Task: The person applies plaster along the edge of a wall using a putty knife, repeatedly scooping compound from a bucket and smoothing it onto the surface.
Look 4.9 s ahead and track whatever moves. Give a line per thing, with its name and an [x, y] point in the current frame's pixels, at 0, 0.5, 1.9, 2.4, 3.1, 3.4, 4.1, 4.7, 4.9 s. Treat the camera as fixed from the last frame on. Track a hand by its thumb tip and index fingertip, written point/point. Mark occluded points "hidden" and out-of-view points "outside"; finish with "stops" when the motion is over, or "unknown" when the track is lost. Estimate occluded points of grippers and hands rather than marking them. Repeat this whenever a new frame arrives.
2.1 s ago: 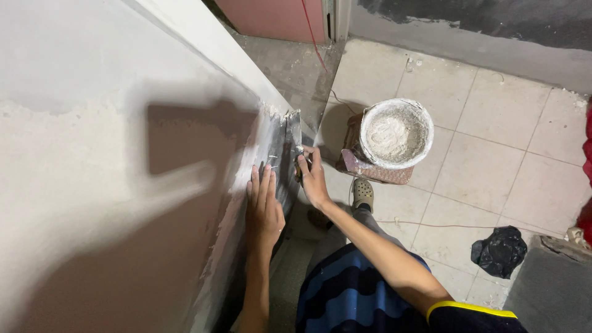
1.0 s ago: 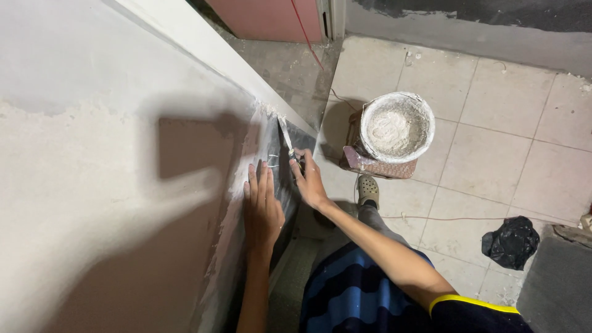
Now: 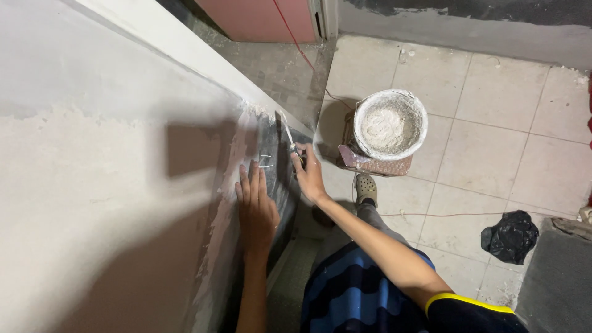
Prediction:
putty knife with black and yellow handle: [292, 145] [282, 148] [288, 154] [292, 153] [322, 168] [370, 156] [377, 127] [373, 139] [369, 141]
left hand: [264, 199]/[258, 169] [264, 198]/[257, 168] [281, 196]/[267, 171] [280, 195]/[270, 169] [283, 202]/[277, 175] [313, 183]/[310, 153] [345, 148]/[330, 118] [344, 155]/[329, 121] [342, 155]/[331, 120]
right hand: [291, 157]/[295, 150] [287, 157]/[290, 150] [290, 164]/[294, 154] [296, 161]/[299, 150] [323, 180]/[327, 172] [367, 166]/[373, 160] [379, 134]/[384, 134] [379, 146]/[380, 145] [374, 145]/[377, 144]

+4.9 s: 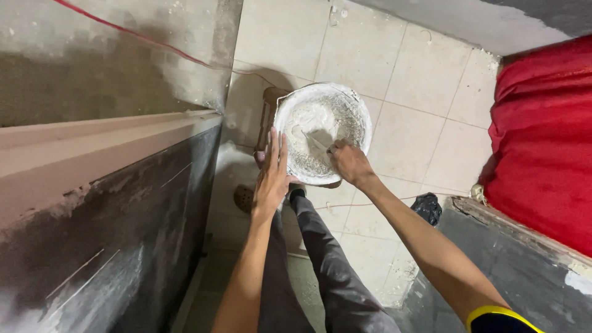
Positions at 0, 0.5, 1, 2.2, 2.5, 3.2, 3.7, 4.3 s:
left hand: [295, 178]/[282, 134] [277, 171]/[286, 130] [289, 174]/[285, 129] [291, 177]/[284, 129] [284, 173]/[285, 127] [283, 171]/[284, 127] [284, 171]/[283, 126] [297, 183]/[285, 126]
right hand: [333, 157]/[335, 153] [332, 155]/[335, 154] [327, 161]/[329, 159] [335, 153]/[337, 147] [328, 158]/[331, 154] [331, 161]/[334, 157] [341, 152]/[341, 152] [322, 158]/[324, 147]

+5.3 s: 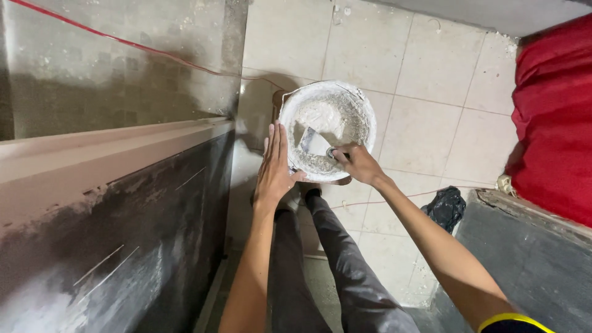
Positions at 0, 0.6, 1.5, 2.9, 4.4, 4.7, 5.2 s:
putty knife with black and yellow handle: [329, 152] [307, 168] [209, 185] [192, 199] [228, 177] [208, 178] [236, 175]
left hand: [304, 175]/[279, 124] [260, 210]/[247, 186] [172, 270]/[144, 247] [174, 269]/[149, 247] [183, 267]/[158, 244] stops
right hand: [335, 157]/[333, 156] [318, 176]/[308, 168] [215, 199]/[214, 184] [194, 215]/[203, 201] [236, 177]/[230, 180] [217, 177]/[206, 186] [242, 177]/[235, 182]

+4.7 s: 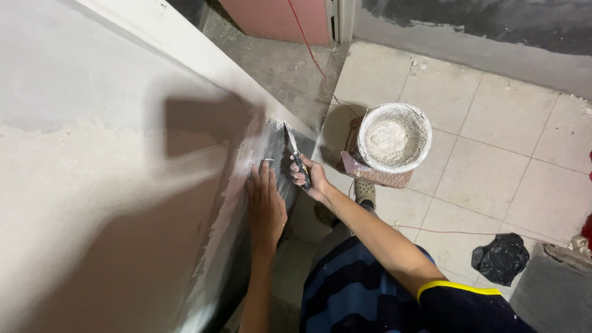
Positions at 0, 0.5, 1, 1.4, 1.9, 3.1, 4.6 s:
putty knife with black and yellow handle: [296, 154] [316, 155] [301, 155] [299, 157] [301, 158] [294, 156] [294, 164]
right hand: [302, 155]/[293, 160] [320, 158]/[315, 160] [307, 158]/[300, 163] [305, 159]/[299, 165] [308, 159]/[302, 165] [290, 164]/[292, 163] [293, 169]/[295, 171]

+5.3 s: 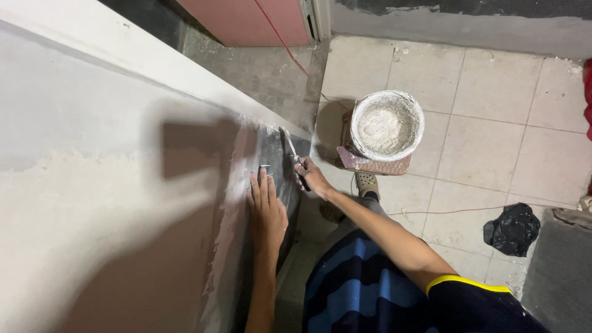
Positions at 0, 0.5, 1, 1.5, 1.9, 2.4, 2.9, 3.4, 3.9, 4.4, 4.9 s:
putty knife with black and yellow handle: [296, 158] [294, 155] [298, 153] [293, 152] [293, 150] [291, 151] [288, 154] [291, 156] [300, 148] [308, 144] [291, 151]
right hand: [297, 165]/[298, 167] [294, 160]/[296, 163] [297, 160]/[301, 161] [291, 161]/[295, 163] [290, 159]/[294, 161] [290, 158]/[293, 160] [288, 162]/[292, 163] [292, 163]/[297, 161] [299, 158]/[306, 152] [303, 148]/[306, 153] [288, 153]/[289, 162]

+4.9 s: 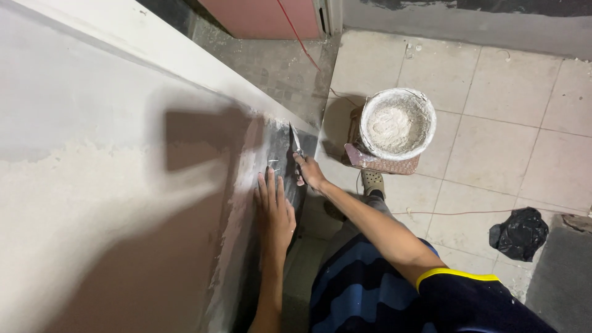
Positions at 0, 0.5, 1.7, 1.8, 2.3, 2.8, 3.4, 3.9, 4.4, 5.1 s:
putty knife with black and yellow handle: [299, 152] [301, 157] [302, 150] [300, 153] [305, 155] [311, 155] [385, 145] [403, 142] [391, 143] [384, 142]
left hand: [286, 201]/[278, 177] [284, 201]/[278, 176] [287, 202]/[281, 177] [287, 201]/[281, 176] [288, 203]/[281, 178] [288, 199]/[280, 176] [322, 180]/[319, 153] [360, 157]/[352, 127] [371, 167]/[356, 120] [370, 166]/[356, 119]
right hand: [295, 154]/[296, 163] [299, 161]/[302, 170] [299, 157]/[300, 155] [298, 162]/[297, 158] [303, 164]/[306, 158] [311, 164]/[317, 152] [380, 153]/[390, 149] [405, 143]/[413, 147] [396, 150]/[397, 151] [387, 150]/[390, 146]

